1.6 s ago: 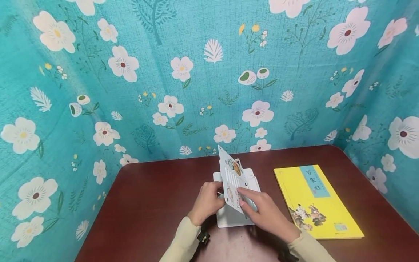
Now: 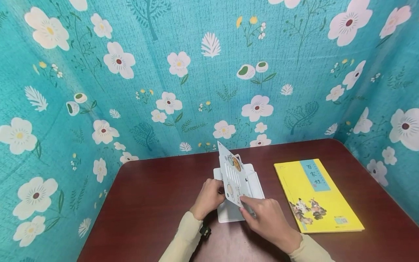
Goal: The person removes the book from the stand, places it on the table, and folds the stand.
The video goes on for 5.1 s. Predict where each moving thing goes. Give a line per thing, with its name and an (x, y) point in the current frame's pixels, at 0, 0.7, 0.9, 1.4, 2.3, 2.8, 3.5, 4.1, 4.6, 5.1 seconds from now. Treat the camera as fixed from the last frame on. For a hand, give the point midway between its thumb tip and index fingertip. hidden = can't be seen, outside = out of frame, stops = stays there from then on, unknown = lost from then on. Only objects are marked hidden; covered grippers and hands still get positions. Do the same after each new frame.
left hand: (231, 192) (236, 195) (236, 195) (232, 197) (235, 196) (232, 180) (222, 170) (216, 169) (209, 172) (206, 177)
right hand: (244, 205) (249, 203) (252, 203) (253, 201) (251, 203) (249, 204) (245, 206) (242, 210) (239, 213) (237, 213)

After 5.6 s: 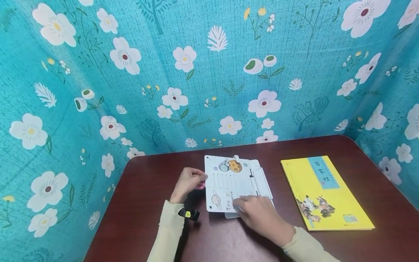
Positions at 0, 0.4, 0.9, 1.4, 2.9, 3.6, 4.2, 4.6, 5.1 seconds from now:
left hand: (210, 177) (209, 179) (209, 181) (208, 185) stops
right hand: (242, 208) (245, 209) (249, 211) (249, 213) (243, 167) (239, 158) (239, 160) (240, 161) (247, 164)

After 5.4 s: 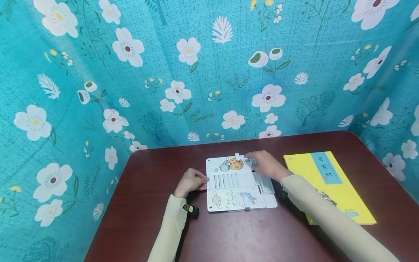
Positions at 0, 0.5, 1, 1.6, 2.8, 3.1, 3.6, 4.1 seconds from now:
left hand: (211, 181) (211, 180) (210, 180) (210, 179) (210, 180) (211, 180) (213, 173) (216, 172)
right hand: (252, 163) (258, 169) (262, 175) (262, 177) (259, 178) (263, 187) (269, 198) (270, 205)

